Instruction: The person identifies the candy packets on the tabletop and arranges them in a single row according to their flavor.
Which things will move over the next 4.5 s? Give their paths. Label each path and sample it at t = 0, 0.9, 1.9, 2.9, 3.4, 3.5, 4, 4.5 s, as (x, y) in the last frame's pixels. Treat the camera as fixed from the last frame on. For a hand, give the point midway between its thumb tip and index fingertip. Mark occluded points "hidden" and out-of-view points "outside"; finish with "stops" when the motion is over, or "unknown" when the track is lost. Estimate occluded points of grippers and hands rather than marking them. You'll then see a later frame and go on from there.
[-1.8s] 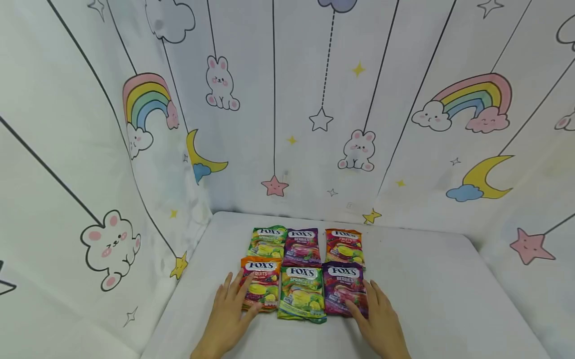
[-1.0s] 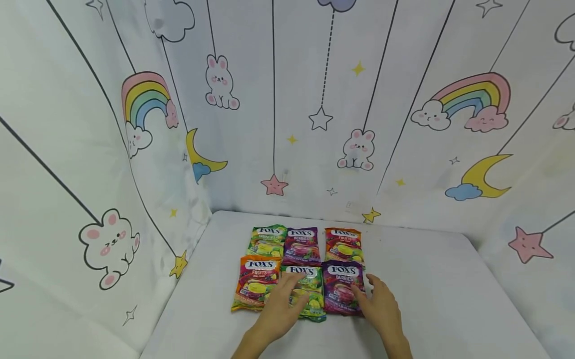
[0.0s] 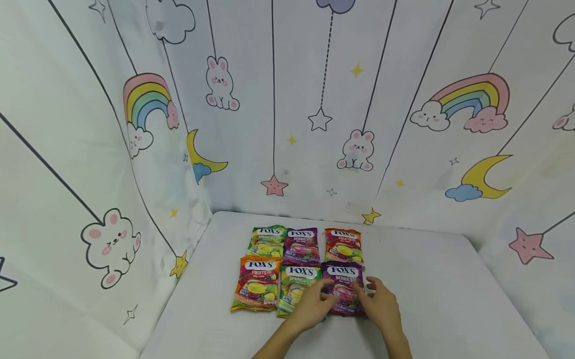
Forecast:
purple Fox's Berries candy packet: (343, 289) (345, 288) (345, 289) (349, 288) (350, 285) (351, 284) (356, 280) (364, 274)
left hand: (339, 291) (343, 291) (335, 286) (338, 285) (340, 284) (341, 283) (347, 282) (357, 277)
right hand: (365, 285) (364, 287) (363, 289) (367, 286) (369, 282) (370, 281) (377, 277) (386, 273)

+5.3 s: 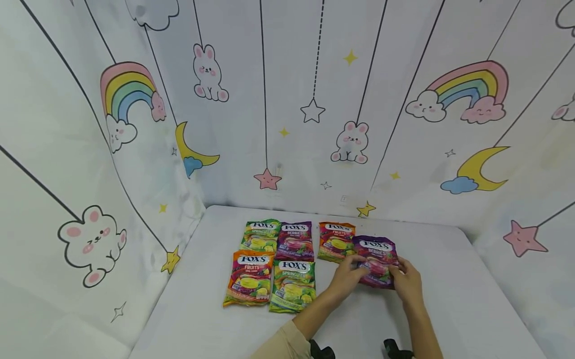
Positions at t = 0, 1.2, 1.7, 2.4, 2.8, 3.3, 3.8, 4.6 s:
purple Fox's Berries candy packet: (376, 262) (390, 256) (390, 252) stops
left hand: (371, 266) (389, 260) (388, 256) (389, 252) stops
right hand: (397, 263) (411, 256) (410, 251) stops

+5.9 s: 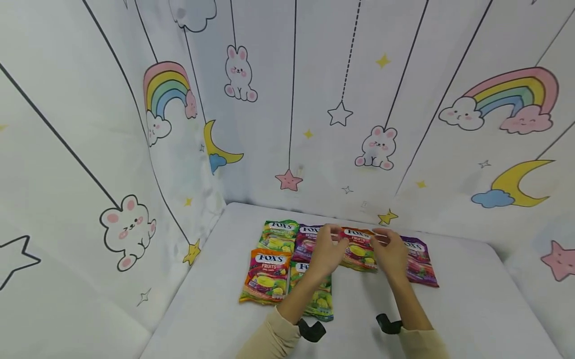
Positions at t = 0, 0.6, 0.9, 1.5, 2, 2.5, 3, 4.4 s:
left hand: (347, 233) (314, 234) (307, 237) (306, 242) (307, 244) (308, 243) stops
right hand: (376, 235) (352, 239) (340, 242) (330, 247) (328, 247) (328, 247) (328, 245) (330, 242)

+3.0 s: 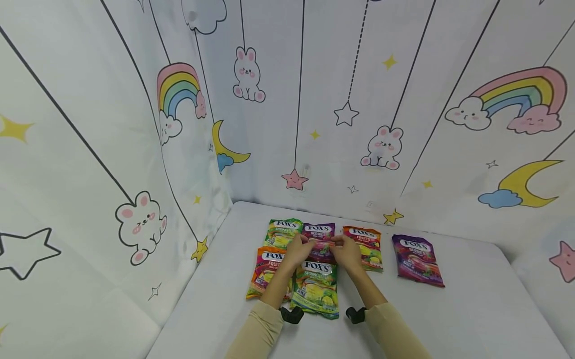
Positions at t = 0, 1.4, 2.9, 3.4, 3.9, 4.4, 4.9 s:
purple Fox's Berries candy packet: (319, 242) (321, 241) (346, 235) (358, 234) (366, 236) (376, 239) (387, 240)
left hand: (314, 243) (318, 240) (335, 235) (345, 235) (353, 239) (363, 242) (375, 246)
right hand: (334, 244) (335, 241) (361, 237) (375, 238) (384, 239) (395, 242) (408, 245)

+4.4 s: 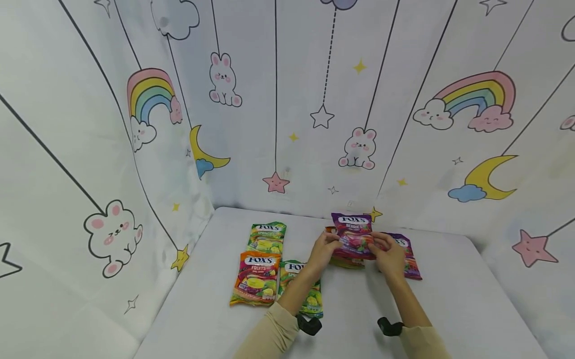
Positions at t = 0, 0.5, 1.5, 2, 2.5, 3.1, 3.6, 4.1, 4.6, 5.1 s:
purple Fox's Berries candy packet: (354, 236) (365, 237) (392, 245) (404, 249) (415, 254) (428, 258) (434, 258) stops
left hand: (343, 240) (354, 244) (382, 251) (398, 258) (410, 265) (421, 269) (429, 272) (435, 274) stops
right hand: (374, 239) (386, 241) (413, 248) (428, 254) (440, 260) (452, 264) (458, 265) stops

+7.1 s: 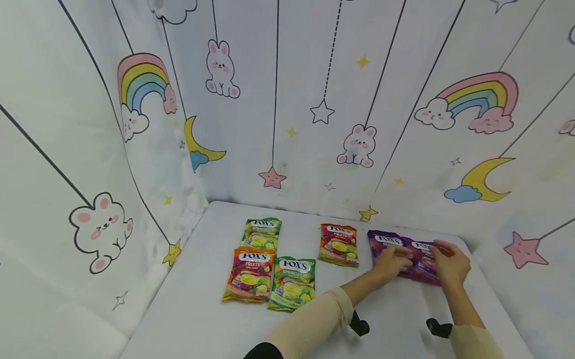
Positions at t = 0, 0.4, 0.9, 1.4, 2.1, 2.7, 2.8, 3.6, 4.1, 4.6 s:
left hand: (414, 258) (395, 246) (369, 240) (346, 241) (335, 245) (333, 245) (332, 245) stops
right hand: (438, 244) (420, 233) (387, 236) (365, 241) (359, 245) stops

